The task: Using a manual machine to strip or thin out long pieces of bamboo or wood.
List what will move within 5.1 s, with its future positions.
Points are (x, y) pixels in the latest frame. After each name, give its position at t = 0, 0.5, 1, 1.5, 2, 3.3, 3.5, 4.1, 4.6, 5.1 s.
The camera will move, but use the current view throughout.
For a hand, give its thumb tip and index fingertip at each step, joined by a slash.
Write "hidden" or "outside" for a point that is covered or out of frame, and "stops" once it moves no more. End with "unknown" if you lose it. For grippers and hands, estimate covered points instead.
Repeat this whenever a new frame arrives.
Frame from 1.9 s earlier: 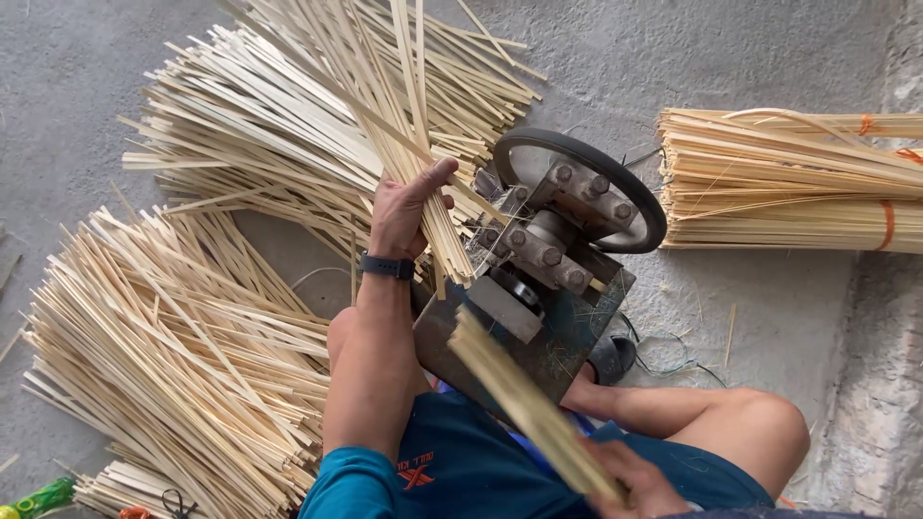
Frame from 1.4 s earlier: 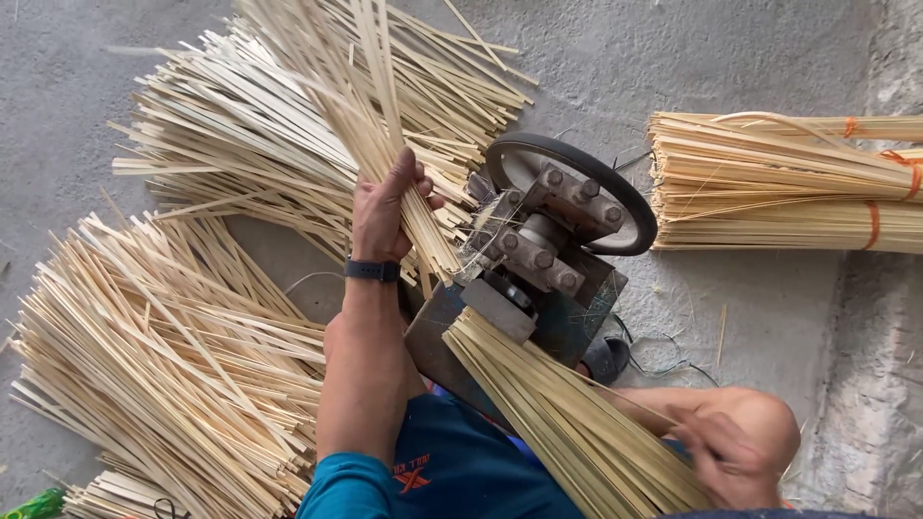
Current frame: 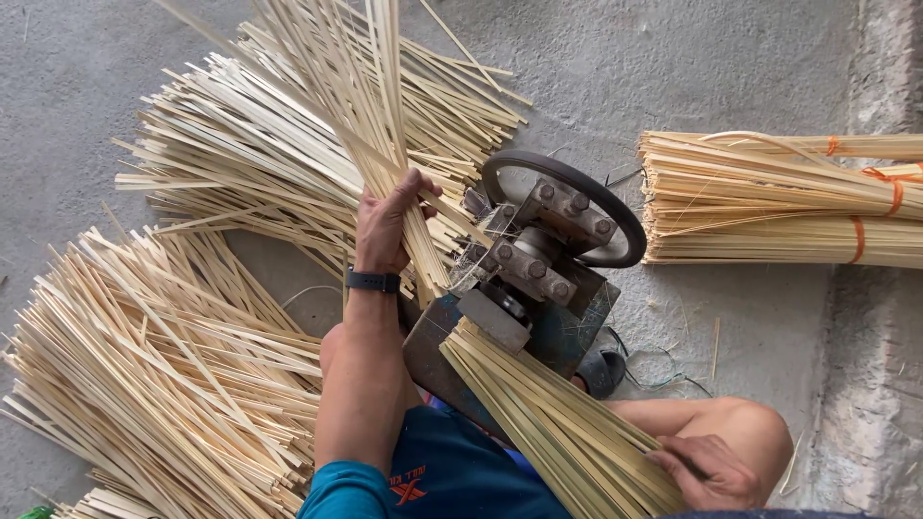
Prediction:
bunch of pale thin bamboo strips: (368, 137) (332, 132) (368, 136) (382, 139) (325, 129) (342, 139) (363, 143) (339, 140) (326, 136) (352, 139)
single bamboo strip: hidden (726, 447) (722, 404) (409, 168) hidden hidden hidden hidden hidden hidden
single bamboo strip: hidden hidden hidden hidden hidden (707, 394) (495, 248) hidden hidden hidden
left hand: (412, 172)/(412, 168) (384, 173)/(385, 169) (429, 194)/(409, 169) (432, 178)/(423, 167) (373, 165)/(377, 161) (400, 179)/(387, 163) (426, 183)/(413, 169) (378, 168)/(381, 160) (384, 178)/(368, 160) (413, 182)/(403, 162)
right hand: (657, 454)/(666, 440) (732, 460)/(732, 448) (661, 403)/(665, 376) (693, 452)/(696, 440) (651, 386)/(658, 358) (664, 397)/(672, 366) (637, 449)/(641, 416) (695, 458)/(698, 446) (725, 418)/(734, 407) (677, 429)/(698, 399)

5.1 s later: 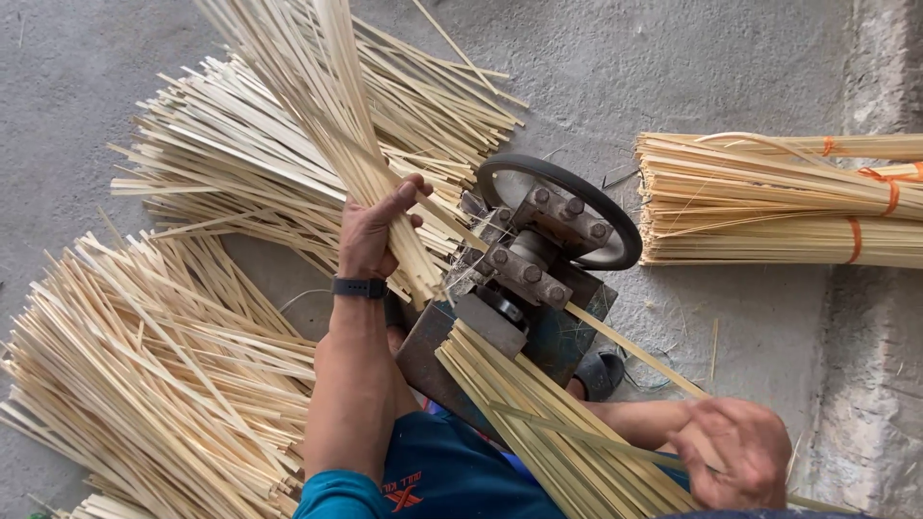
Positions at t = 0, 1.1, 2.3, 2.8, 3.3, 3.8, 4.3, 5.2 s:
bunch of pale thin bamboo strips: (346, 144) (351, 155) (60, 407) (139, 407) hidden hidden hidden hidden
left hand: (407, 187)/(398, 167) (403, 189)/(389, 164) (171, 428)/(142, 437) (209, 412)/(149, 425) (402, 223)/(379, 193) (428, 192)/(437, 179) (389, 180)/(401, 167) (396, 184)/(414, 184)
right hand: (676, 431)/(696, 400) (676, 403)/(688, 373) unknown

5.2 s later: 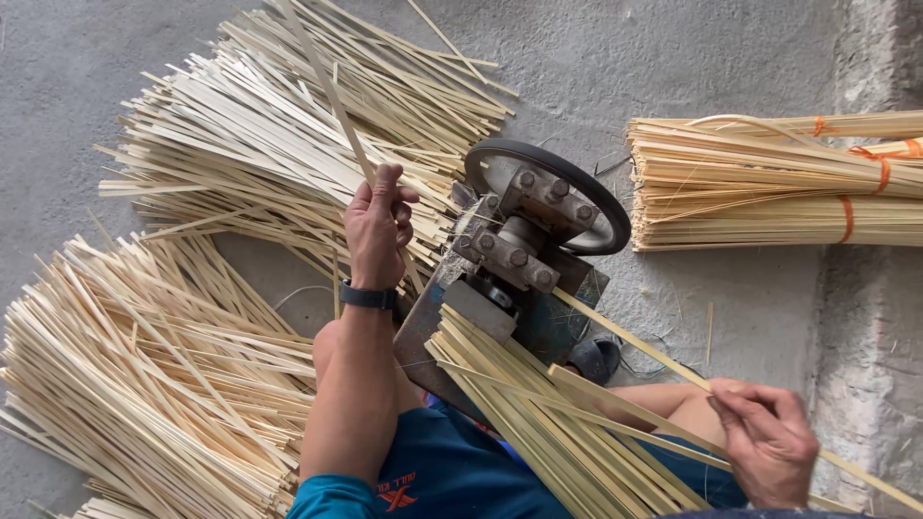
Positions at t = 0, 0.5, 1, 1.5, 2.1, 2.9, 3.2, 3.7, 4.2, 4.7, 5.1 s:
small bunch of pale thin bamboo strips: (353, 144) (367, 146) (353, 150) (341, 148) (353, 150) (353, 148) (306, 145) (371, 153) (375, 149) (324, 140) (363, 144)
single bamboo strip: hidden (575, 384) (575, 384) (575, 384) (575, 384) (674, 416) (693, 389) (637, 328) (334, 124) hidden hidden
single bamboo strip: hidden hidden hidden hidden hidden hidden hidden hidden hidden (707, 382) (633, 328)
left hand: (381, 172)/(400, 171) (399, 176)/(415, 176) (374, 163)/(393, 160) (355, 162)/(383, 158) (396, 173)/(407, 174) (378, 162)/(397, 163) (332, 166)/(359, 162) (401, 166)/(413, 170) (398, 163)/(417, 168) (346, 159)/(374, 155) (397, 166)/(412, 172)
right hand: (714, 401)/(716, 389) (656, 410)/(679, 385) (721, 407)/(729, 397) (714, 401)/(714, 388) (661, 377)/(660, 358) (766, 442)/(766, 444) (794, 437)/(797, 448) (667, 402)/(684, 381) (635, 443)/(638, 425) (751, 425)/(756, 408) (642, 413)/(649, 392)

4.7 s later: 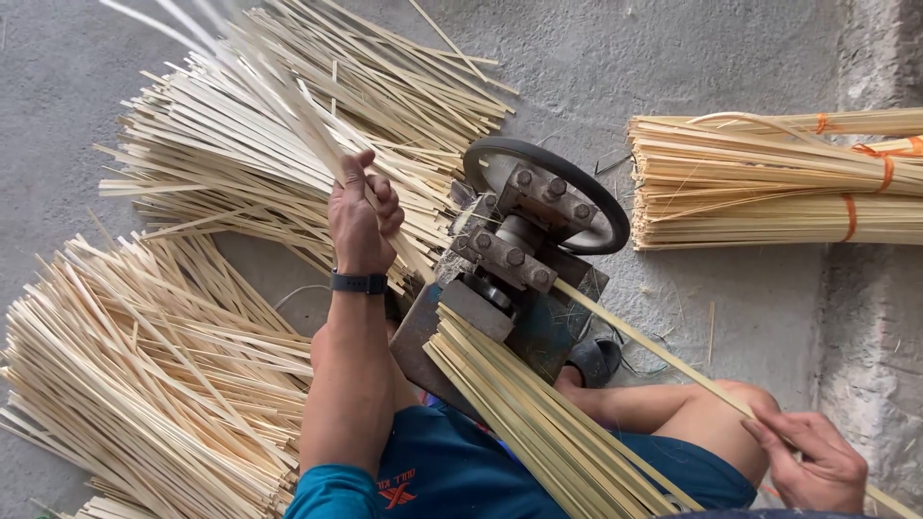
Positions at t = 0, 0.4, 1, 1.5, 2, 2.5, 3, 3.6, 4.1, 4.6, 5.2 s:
small bunch of pale thin bamboo strips: (320, 141) (359, 146) (324, 143) (339, 150) (360, 150) (321, 147) (353, 149) (352, 144) (305, 147) (341, 151) (354, 150)
single bamboo strip: (707, 383) (632, 330) hidden hidden hidden hidden hidden hidden hidden hidden hidden
left hand: (343, 160)/(370, 157) (393, 167)/(409, 174) (348, 159)/(377, 160) (368, 164)/(382, 173) (393, 165)/(407, 171) (342, 162)/(372, 163) (389, 166)/(400, 174) (385, 166)/(402, 169) (332, 161)/(360, 160) (398, 176)/(402, 175) (389, 163)/(407, 170)
right hand: (752, 427)/(756, 410) (641, 415)/(649, 394) (749, 426)/(756, 410) (635, 422)/(633, 394) (637, 431)/(637, 426) (729, 402)/(730, 405) (690, 404)/(721, 374) (666, 467)/(671, 459) (738, 446)/(743, 447) (665, 391)/(673, 363) (707, 436)/(711, 418)

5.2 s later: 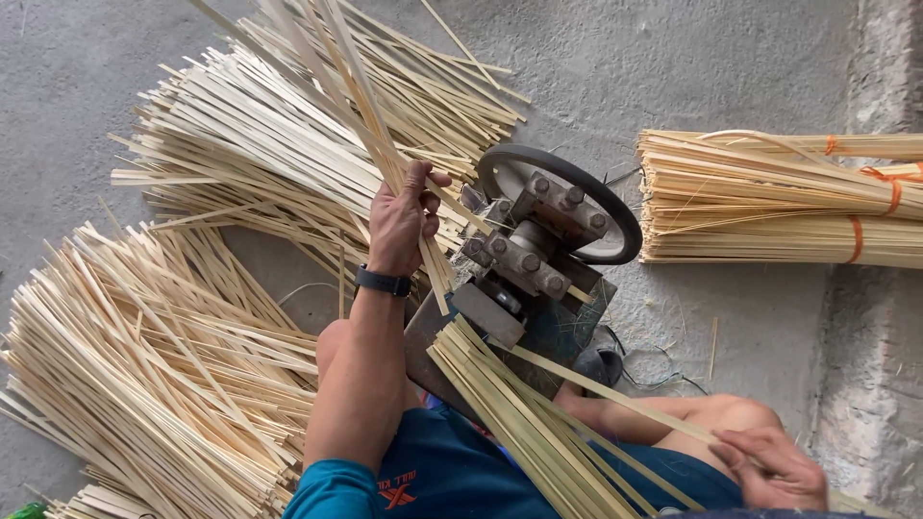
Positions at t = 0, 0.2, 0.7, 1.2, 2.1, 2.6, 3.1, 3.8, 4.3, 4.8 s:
small bunch of pale thin bamboo strips: (378, 147) (345, 145) (353, 146) (372, 142) (378, 142) (332, 137) (362, 144) (324, 135) (378, 138) (362, 146)
left hand: (412, 162)/(428, 169) (373, 158)/(398, 163) (390, 160)/(403, 167) (407, 155)/(424, 167) (407, 157)/(420, 161) (359, 155)/(384, 155) (393, 154)/(404, 159) (346, 152)/(377, 156) (410, 157)/(420, 163) (388, 154)/(403, 158)
right hand: (711, 449)/(717, 431) (751, 445)/(760, 435) (678, 415)/(693, 390) (714, 450)/(718, 438) (610, 456)/(614, 452) (712, 413)/(712, 393) (597, 458)/(598, 437) (730, 421)/(733, 406) (610, 430)/(612, 402) (736, 444)/(737, 433)

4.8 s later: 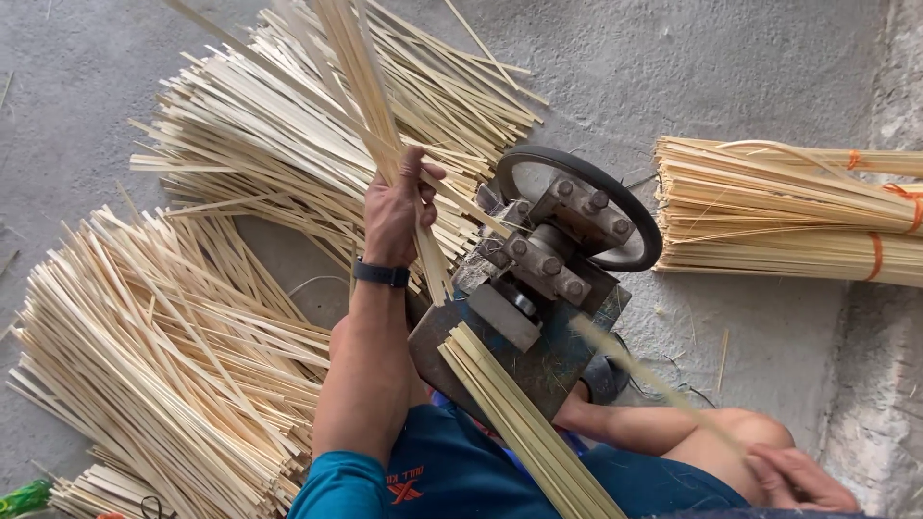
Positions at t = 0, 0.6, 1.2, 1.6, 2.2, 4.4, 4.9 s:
small bunch of pale thin bamboo strips: (382, 144) (380, 148) (390, 146) (351, 142) (406, 139) (157, 288) hidden
left hand: (408, 153)/(422, 157) (418, 161)/(422, 160) (423, 159)/(430, 160) (386, 151)/(396, 157) (447, 165)/(444, 160) (212, 294)/(225, 306) outside
right hand: (745, 459)/(747, 448) (644, 439)/(650, 412) (655, 463)/(661, 457) (750, 461)/(762, 441) (634, 460)/(646, 436) unknown

